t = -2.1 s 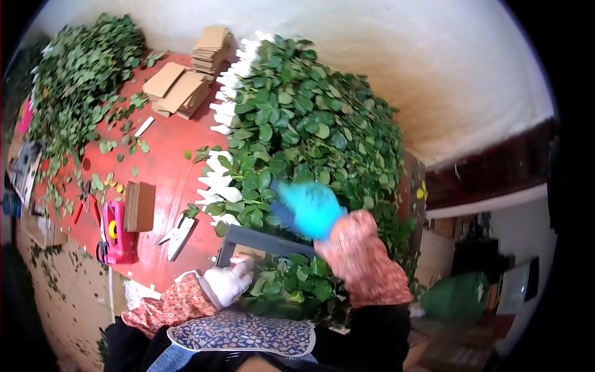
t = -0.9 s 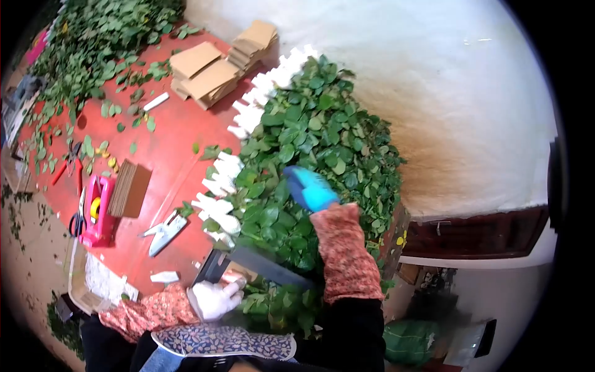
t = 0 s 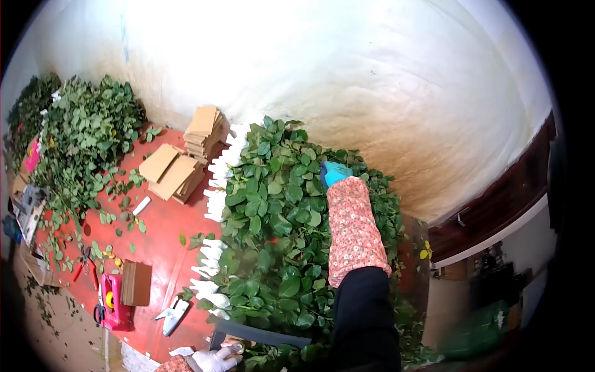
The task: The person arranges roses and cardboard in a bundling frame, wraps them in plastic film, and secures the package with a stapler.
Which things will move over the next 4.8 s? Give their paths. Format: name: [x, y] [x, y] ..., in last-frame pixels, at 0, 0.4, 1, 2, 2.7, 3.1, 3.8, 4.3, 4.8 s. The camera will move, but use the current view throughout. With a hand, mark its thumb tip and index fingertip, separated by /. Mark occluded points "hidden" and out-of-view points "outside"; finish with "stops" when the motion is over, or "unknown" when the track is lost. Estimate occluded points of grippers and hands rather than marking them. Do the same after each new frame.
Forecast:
pink rose with leafy stem: hidden hidden [312, 177] [299, 163] [277, 190] [273, 211] [288, 196] [290, 267] [297, 343]
leafy rose with white sleeved bud: hidden hidden hidden hidden [256, 216] [255, 229] [260, 243] stops
white mesh bud sleeve: hidden hidden hidden [234, 157] [216, 188] [219, 200] [241, 164] [220, 222] [241, 328]
right hand: [321, 171]/[324, 163] [320, 177]/[325, 170] [324, 196]/[328, 189] [313, 172]/[313, 158] [315, 200]/[305, 186] [304, 227]/[298, 212] [326, 223]/[323, 205] [326, 290]/[317, 276] [322, 353]/[320, 343]

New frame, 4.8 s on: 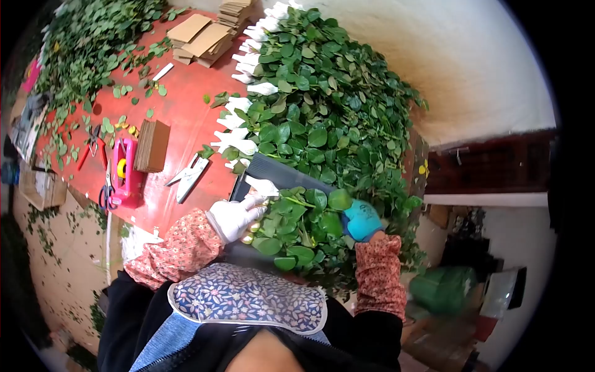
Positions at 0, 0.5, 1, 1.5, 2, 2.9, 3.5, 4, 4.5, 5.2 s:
pink rose with leafy stem: [318, 207] [297, 210] [287, 204] [286, 199] [289, 196] [275, 202] [280, 195] [285, 196] [286, 199] [281, 191]
white mesh bud sleeve: [263, 187] [254, 182] [256, 183] [189, 177] hidden hidden hidden hidden hidden hidden
left hand: [249, 229]/[263, 211] [251, 222]/[266, 212] [255, 196]/[257, 172] [194, 180]/[188, 179] [260, 223]/[267, 210] [266, 206]/[274, 201] [209, 204]/[214, 198] [240, 204]/[240, 197] [250, 207]/[254, 206] [226, 202]/[227, 196]
right hand: [342, 221]/[340, 210] [286, 203]/[286, 198] [289, 207]/[288, 196] [292, 207]/[290, 191] [291, 204]/[289, 189] [288, 209]/[285, 195] [280, 210]/[281, 198] [268, 209]/[274, 207] [270, 207]/[274, 197] [278, 207]/[279, 188]

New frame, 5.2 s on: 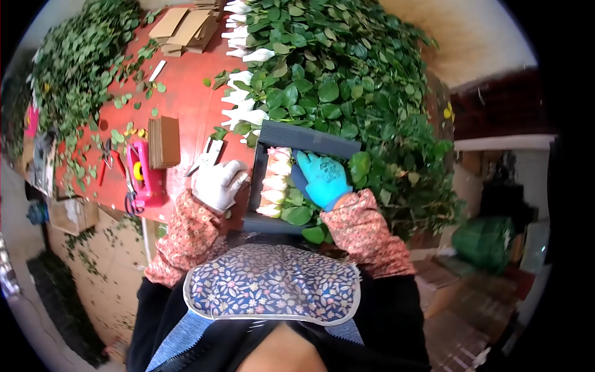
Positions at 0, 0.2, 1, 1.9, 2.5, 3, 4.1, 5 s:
pink rose with leafy stem: [303, 156] [303, 155] [305, 155] [325, 159] stops
brown cardboard piece: hidden hidden hidden [162, 135] [236, 163] [297, 178] [306, 188] [295, 179]
left hand: [245, 178]/[245, 172] [253, 192]/[251, 186] [256, 196]/[259, 191] [176, 148]/[159, 134] [217, 172]/[214, 164] [267, 186]/[265, 173] [298, 193]/[291, 172] [278, 200]/[278, 174]
right hand: [301, 173]/[299, 152] [303, 171]/[302, 151] [303, 169]/[303, 153] [311, 203]/[302, 183] [294, 199]/[295, 173] [296, 172]/[298, 179] [302, 238]/[300, 227] [348, 226]/[346, 222]

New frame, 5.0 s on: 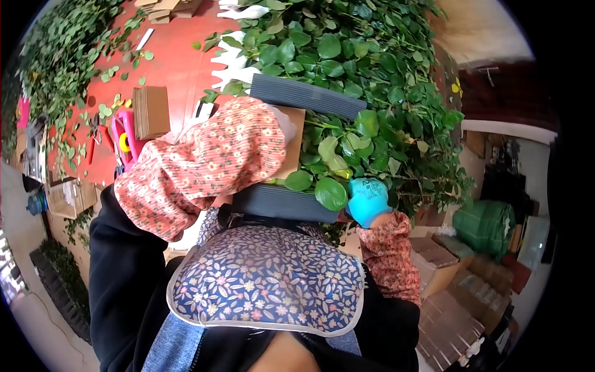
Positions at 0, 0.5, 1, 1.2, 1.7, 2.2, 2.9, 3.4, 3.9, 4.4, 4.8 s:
brown cardboard piece: [292, 141] [291, 141] [293, 139] [292, 142] [295, 137] [278, 121] stops
dark corrugated wrapper with clear film: [296, 158] [296, 158] [291, 169] [287, 170] [287, 170] [284, 166] [304, 162] [297, 153] [299, 153] [298, 155] [300, 160]
left hand: [273, 167]/[273, 137] [272, 165]/[272, 135] [272, 164]/[267, 136] [272, 170]/[265, 143] [265, 164]/[253, 142] [269, 139]/[261, 130] [273, 176]/[277, 151] [271, 171]/[269, 146] [273, 172]/[271, 147] [276, 176]/[275, 149] [271, 181]/[284, 143]
right hand: [352, 199]/[351, 193] [350, 195]/[351, 188] [323, 195]/[306, 177] [301, 201]/[290, 180] [293, 192]/[297, 188] [296, 155]/[299, 150] [340, 206]/[326, 203] [338, 194]/[335, 188] [385, 219]/[367, 209] [329, 183]/[326, 168] [324, 161]/[324, 148]

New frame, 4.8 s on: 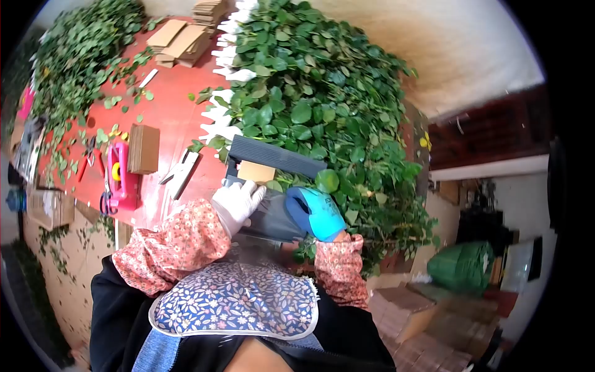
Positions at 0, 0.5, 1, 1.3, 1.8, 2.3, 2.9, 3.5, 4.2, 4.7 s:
dark corrugated wrapper with clear film: [272, 205] [261, 207] [264, 209] [262, 201] [271, 190] [269, 190] [256, 194] stops
left hand: [247, 220]/[260, 189] [238, 226]/[246, 200] [246, 213]/[252, 198] [253, 203]/[251, 184] [258, 196]/[260, 180] [253, 174]/[252, 178] [224, 201]/[217, 192] [230, 186]/[231, 184] [225, 187]/[224, 195] [237, 185]/[224, 191]
right hand: [291, 204]/[292, 194] [278, 204]/[275, 187] [278, 196]/[279, 189] [276, 163]/[282, 130] [260, 170]/[273, 151] [265, 170]/[265, 160] [269, 194]/[261, 179] [271, 190]/[260, 182] [264, 193]/[260, 187] [266, 196]/[254, 179]

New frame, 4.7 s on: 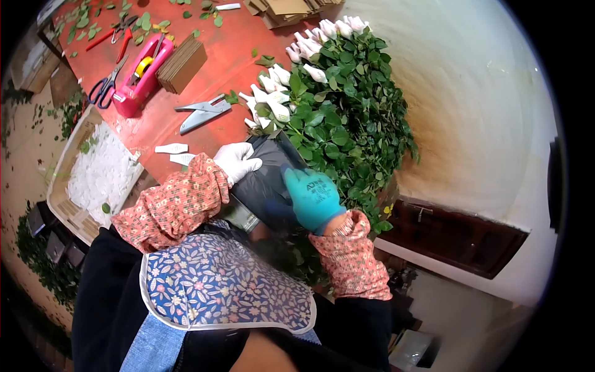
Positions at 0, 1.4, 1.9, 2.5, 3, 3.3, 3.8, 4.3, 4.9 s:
dark corrugated wrapper with clear film: [274, 181] [278, 185] [285, 192] stops
silver plier stapler: [205, 113] [203, 107] [208, 142] [242, 136] [235, 146] [227, 132] [237, 132] [236, 153] [234, 151]
left hand: [259, 164]/[244, 162] [187, 127]/[198, 91] [194, 160]/[208, 149] [220, 147]/[238, 141] [217, 139]/[242, 146] [206, 134]/[230, 139] [217, 136]/[238, 132] [215, 155]/[237, 163] [214, 146]/[220, 141]
right hand: [291, 192]/[288, 171] [259, 198]/[276, 177] [266, 201]/[270, 173] [266, 202]/[268, 176] [266, 203]/[270, 175] [266, 204]/[270, 175] [267, 202]/[269, 174] [267, 202]/[272, 176] [272, 210]/[298, 187]

